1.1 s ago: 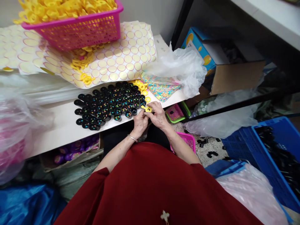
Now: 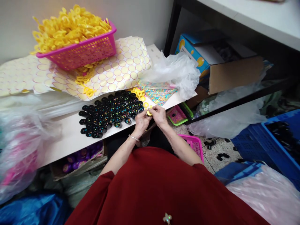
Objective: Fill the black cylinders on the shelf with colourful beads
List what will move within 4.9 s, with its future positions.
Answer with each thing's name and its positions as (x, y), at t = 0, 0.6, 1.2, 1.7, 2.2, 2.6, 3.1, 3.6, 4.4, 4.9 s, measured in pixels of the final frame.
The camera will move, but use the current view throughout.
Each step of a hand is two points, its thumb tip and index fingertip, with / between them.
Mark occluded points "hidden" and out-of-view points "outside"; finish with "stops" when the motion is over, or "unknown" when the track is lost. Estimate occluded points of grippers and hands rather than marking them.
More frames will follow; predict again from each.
small black cylinder with yellow cap: (150, 113) (149, 112) (150, 112) (150, 111) (152, 113) (152, 114) (155, 116) (156, 127) (155, 136) (151, 138)
left hand: (152, 116)/(152, 114) (151, 113)/(152, 113) (151, 111)/(152, 111) (151, 111)/(152, 114) (150, 109)/(153, 115) (151, 109)/(152, 113) (157, 119)/(156, 116) (159, 130)/(159, 128) (156, 138)/(156, 138) (149, 140)/(150, 141)
right hand: (148, 107)/(151, 111) (147, 105)/(151, 110) (148, 105)/(150, 110) (149, 109)/(148, 106) (150, 113)/(149, 113) (150, 113)/(150, 114) (154, 117)/(154, 113) (156, 128)/(153, 123) (153, 142)/(153, 133) (146, 144)/(146, 138)

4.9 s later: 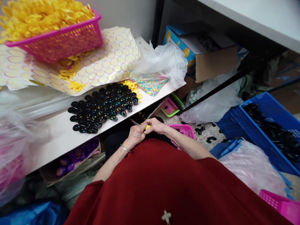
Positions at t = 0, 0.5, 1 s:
small black cylinder with yellow cap: (148, 128) (142, 117) (139, 94)
left hand: (146, 130)/(147, 131) (131, 124)/(130, 121) (128, 118)/(120, 113)
right hand: (144, 133)/(142, 128) (137, 119)/(140, 114) (143, 99)/(138, 98)

